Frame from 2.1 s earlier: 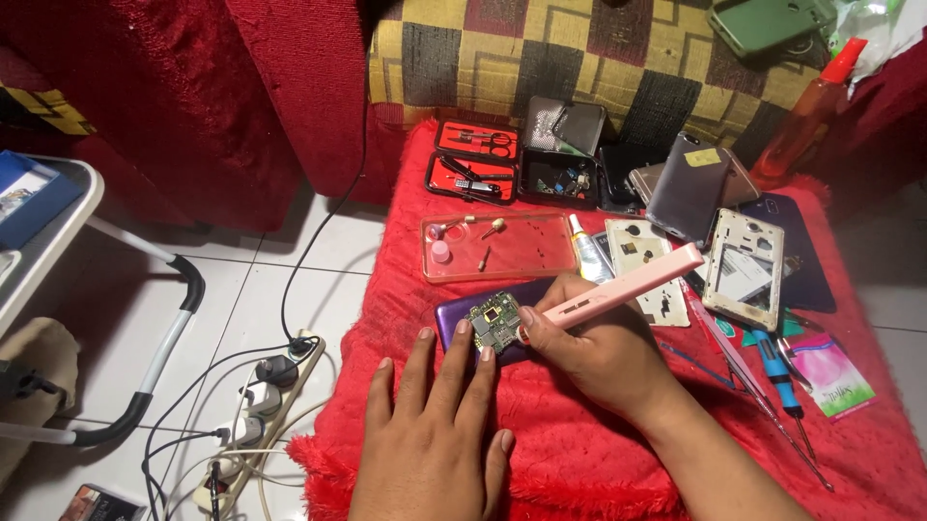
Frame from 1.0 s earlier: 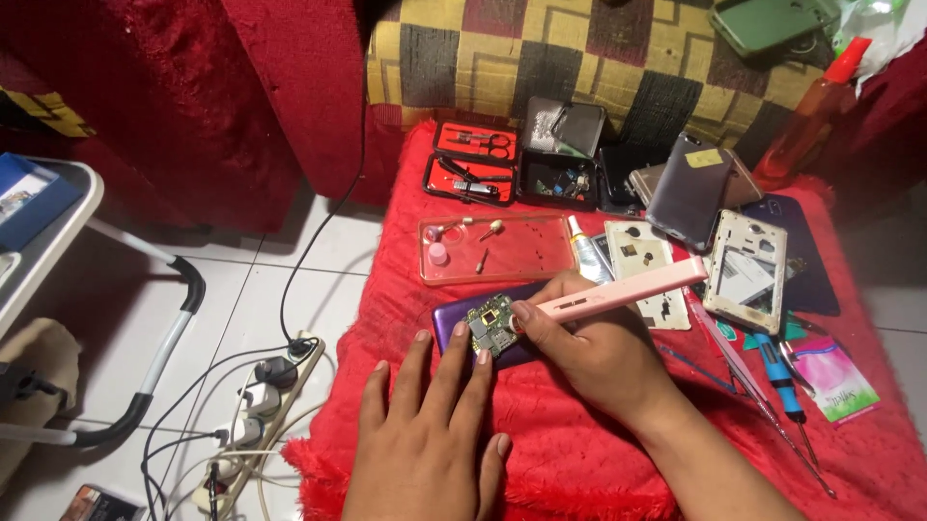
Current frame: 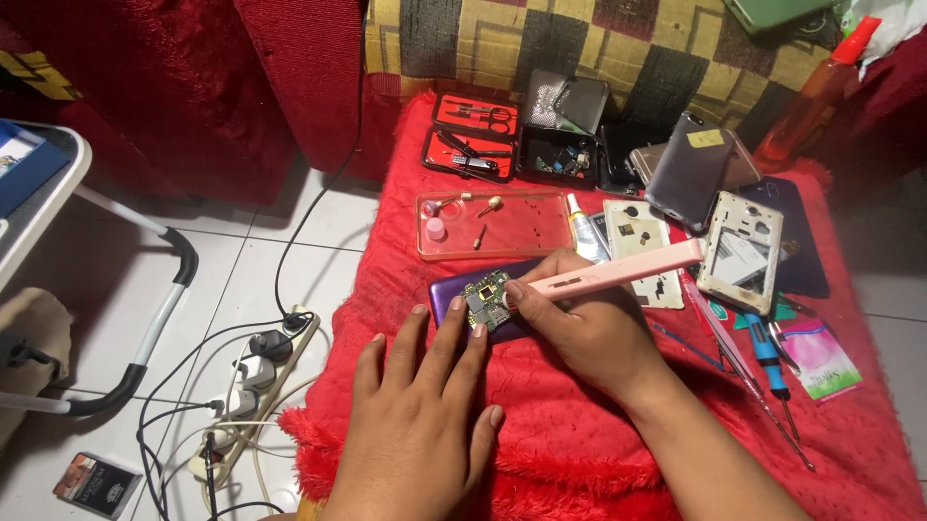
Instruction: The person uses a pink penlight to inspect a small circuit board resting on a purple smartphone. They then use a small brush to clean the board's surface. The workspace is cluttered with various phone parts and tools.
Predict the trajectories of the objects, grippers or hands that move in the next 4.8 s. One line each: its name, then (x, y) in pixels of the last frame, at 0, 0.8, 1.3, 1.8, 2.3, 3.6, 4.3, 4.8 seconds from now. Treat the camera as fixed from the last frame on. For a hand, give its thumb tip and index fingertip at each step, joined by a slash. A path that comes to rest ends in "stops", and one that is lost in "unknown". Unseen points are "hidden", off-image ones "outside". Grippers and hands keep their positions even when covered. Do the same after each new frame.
pink pen-shaped tool: (605, 274) (606, 259) (593, 260) (590, 259) (585, 260) (587, 261) (593, 260) (601, 255)
left hand: (501, 411)/(482, 330) (491, 434)/(469, 331) (495, 429)/(471, 332) stops

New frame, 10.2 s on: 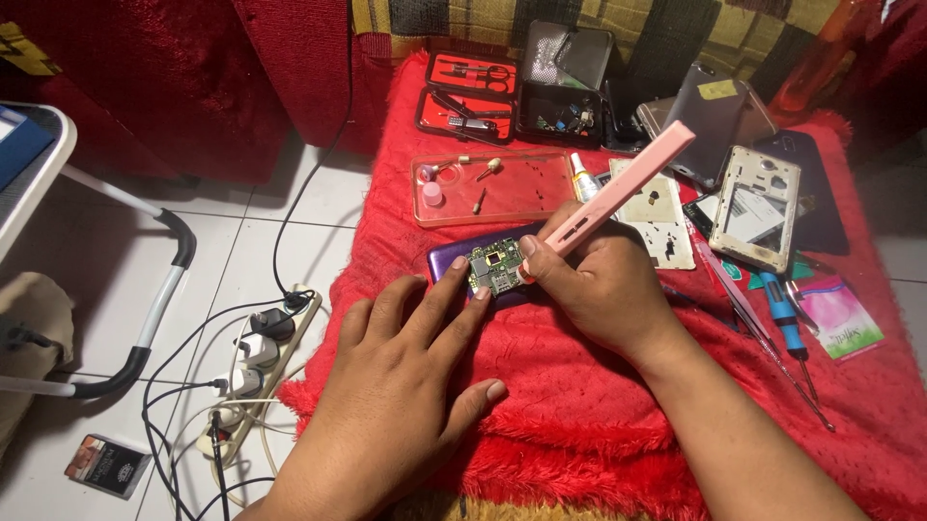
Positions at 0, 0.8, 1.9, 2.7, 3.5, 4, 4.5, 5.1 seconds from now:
pink pen-shaped tool: (607, 201) (599, 206) (600, 206) (620, 350) (613, 339) (613, 333) (615, 330) (619, 326)
left hand: (503, 389)/(482, 295) (499, 389)/(478, 296) (500, 388)/(479, 296) (501, 385)/(461, 281) (503, 387)/(472, 283) stops
right hand: (527, 241)/(529, 269) (518, 244)/(519, 271) (519, 246)/(518, 270) (551, 320)/(536, 289) (541, 320)/(534, 289) (541, 317)/(534, 290) (544, 314)/(536, 288) (541, 308)/(537, 280)

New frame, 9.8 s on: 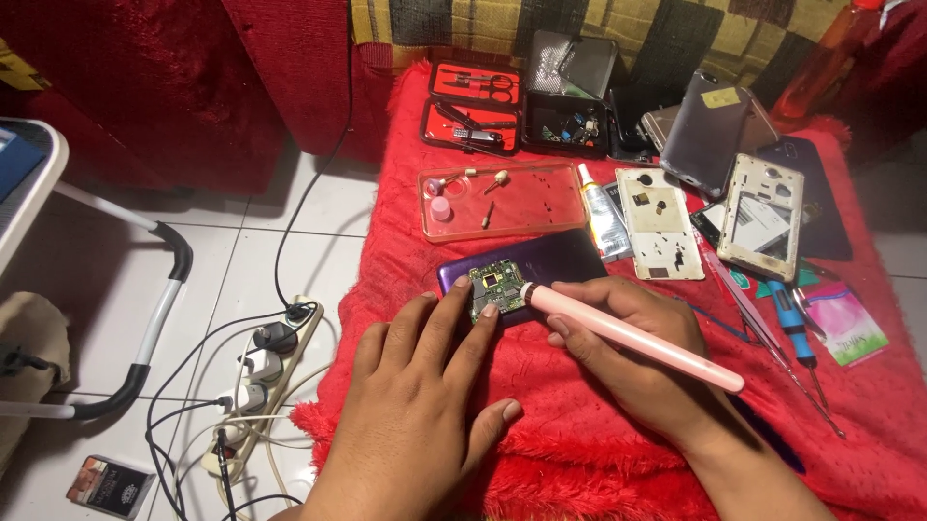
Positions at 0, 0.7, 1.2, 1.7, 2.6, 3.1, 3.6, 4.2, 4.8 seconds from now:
pink pen-shaped tool: (633, 337) (630, 338) (645, 335) (644, 336) (625, 360) (602, 383) (623, 380) (639, 367) (634, 370)
right hand: (557, 324)/(550, 293) (553, 324)/(543, 294) (563, 316)/(558, 296) (562, 317)/(555, 298) (554, 339)/(546, 313) (536, 349)/(541, 318) (553, 342)/(552, 320) (554, 332)/(558, 316) (553, 332)/(552, 322)

